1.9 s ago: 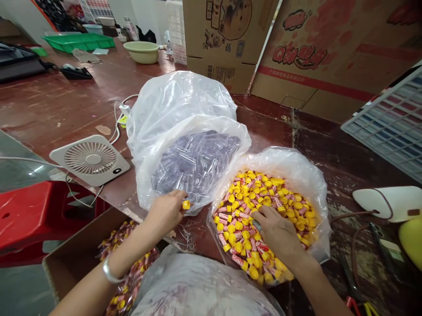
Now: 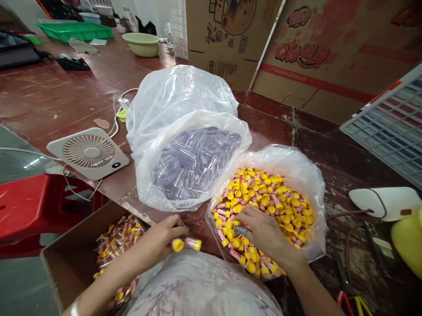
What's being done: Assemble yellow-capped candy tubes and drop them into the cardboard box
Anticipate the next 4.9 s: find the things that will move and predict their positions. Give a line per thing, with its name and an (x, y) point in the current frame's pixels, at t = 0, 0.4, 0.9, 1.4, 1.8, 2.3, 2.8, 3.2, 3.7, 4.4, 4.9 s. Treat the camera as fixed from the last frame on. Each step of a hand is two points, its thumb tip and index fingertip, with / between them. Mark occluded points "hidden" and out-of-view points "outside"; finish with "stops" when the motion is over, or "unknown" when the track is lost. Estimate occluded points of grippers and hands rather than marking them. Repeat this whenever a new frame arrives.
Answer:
yellow-capped candy stick: hidden hidden hidden (242, 209) (230, 210) (223, 214) (207, 179) (207, 182) (205, 209) hidden hidden
clear plastic tube: hidden hidden hidden (204, 179) (212, 213) (223, 220) hidden hidden hidden hidden hidden
yellow-capped candy stick: hidden hidden hidden hidden hidden hidden hidden hidden (223, 206) (215, 176) (217, 182)
right hand: (251, 225)/(237, 224) (251, 226)/(236, 224) (253, 221)/(239, 217) (246, 218)/(245, 207) (240, 216)/(236, 203) (223, 225)/(219, 204) (262, 201)/(256, 190) (243, 204)/(234, 200) (231, 208)/(226, 198) (258, 197)/(250, 186) (251, 186)/(242, 185)

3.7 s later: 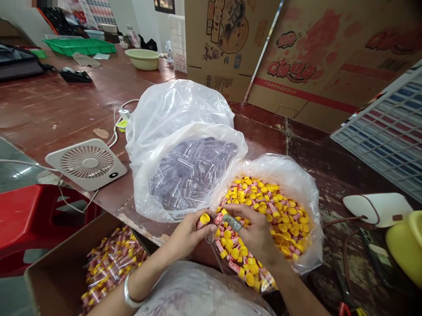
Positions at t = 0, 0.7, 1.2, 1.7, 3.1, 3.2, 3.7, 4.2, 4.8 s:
yellow-capped candy stick: (221, 216) (214, 186) (216, 191) (218, 212) hidden hidden hidden hidden hidden
yellow-capped candy stick: hidden hidden hidden hidden hidden hidden (247, 212) (238, 208) (220, 216)
clear plastic tube: hidden hidden hidden hidden hidden hidden hidden (211, 214) (218, 224)
left hand: (219, 226)/(217, 225) (213, 193)/(215, 192) (213, 195)/(213, 191) (229, 225)/(224, 220) unknown
right hand: (230, 218)/(224, 208) (256, 206)/(248, 195) (248, 195)/(240, 194) (239, 200)/(237, 201) (267, 212)/(261, 204) (267, 210)/(263, 201) (254, 219)/(254, 209) (246, 214)/(244, 204) (221, 227)/(215, 206)

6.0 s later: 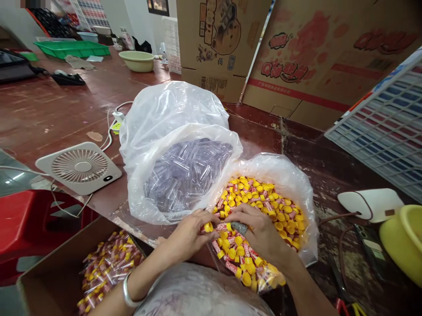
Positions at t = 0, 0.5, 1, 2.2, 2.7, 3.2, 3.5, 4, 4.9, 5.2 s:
yellow-capped candy stick: (208, 227) (205, 223) hidden (197, 221) hidden hidden hidden hidden hidden hidden
yellow-capped candy stick: (224, 226) (220, 220) (175, 188) (207, 220) hidden hidden hidden hidden hidden hidden
yellow-capped candy stick: hidden hidden hidden hidden hidden hidden hidden (208, 218) (197, 195) (182, 209)
left hand: (220, 233)/(221, 227) (224, 233)/(220, 229) (174, 193)/(172, 192) (219, 230)/(215, 228) unknown
right hand: (242, 221)/(225, 221) (219, 232)/(216, 211) (257, 213)/(251, 202) (217, 235)/(214, 214) (250, 221)/(238, 215) (251, 215)/(244, 216) (232, 216)/(230, 208) (213, 228)/(207, 210) (262, 201)/(255, 190) (239, 207)/(237, 197)

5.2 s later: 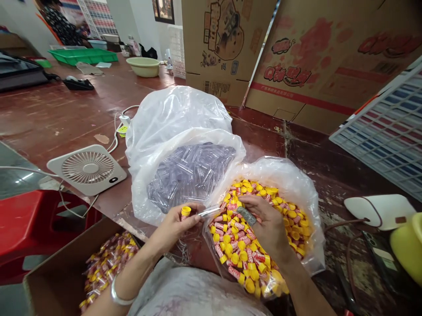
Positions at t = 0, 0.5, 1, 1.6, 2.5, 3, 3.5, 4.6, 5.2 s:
yellow-capped candy stick: (186, 212) (203, 223) (208, 217) (204, 218) (197, 219) hidden hidden hidden hidden
yellow-capped candy stick: (234, 206) (220, 219) (223, 219) (203, 200) (207, 217) hidden hidden hidden hidden
clear plastic tube: (209, 212) (218, 228) (222, 226) hidden hidden hidden hidden hidden hidden
yellow-capped candy stick: hidden hidden hidden hidden hidden hidden hidden (225, 211) (214, 222)
clear plastic tube: hidden hidden hidden hidden hidden hidden hidden (201, 215) (213, 229)
left hand: (202, 215)/(204, 209) (220, 231)/(224, 226) (227, 227)/(228, 222) (196, 199)/(202, 202) (219, 226)/(220, 220) unknown
right hand: (243, 211)/(240, 201) (217, 237)/(219, 208) (224, 229)/(221, 210) (259, 208)/(248, 204) (218, 235)/(215, 211) (250, 219)/(247, 208) (282, 219)/(279, 210) (232, 215)/(232, 207) (215, 233)/(211, 213)

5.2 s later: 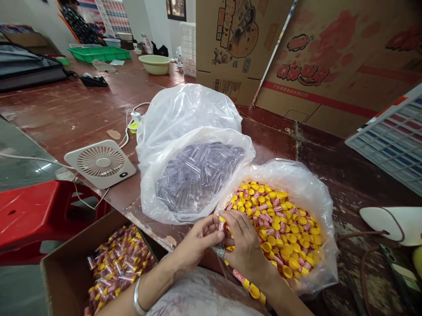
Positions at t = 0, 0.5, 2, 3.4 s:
yellow-capped candy stick: (222, 223) (192, 209) (207, 227) (190, 214)
clear plastic tube: (220, 231) hidden hidden (194, 227)
yellow-capped candy stick: hidden hidden (224, 226) (199, 209)
left hand: (229, 235)/(229, 229) (184, 208)/(189, 210) (227, 232)/(225, 229) (214, 217)/(212, 209)
right hand: (221, 235)/(218, 214) (262, 217)/(248, 210) (228, 233)/(221, 221) (239, 210)/(238, 200)

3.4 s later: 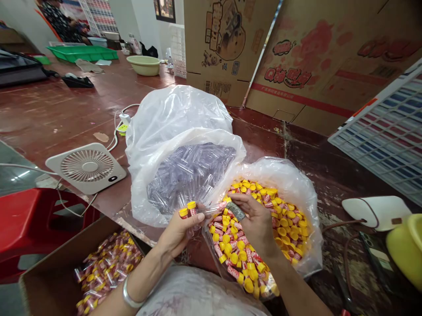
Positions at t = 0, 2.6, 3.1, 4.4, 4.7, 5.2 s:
yellow-capped candy stick: hidden hidden hidden (220, 225) (184, 208) (170, 211)
left hand: (208, 216)/(206, 209) (179, 212)/(184, 206) (185, 211)/(188, 209) (227, 234)/(224, 230) (178, 212)/(186, 211) (168, 208)/(174, 207)
right hand: (231, 208)/(230, 198) (244, 227)/(238, 229) unknown

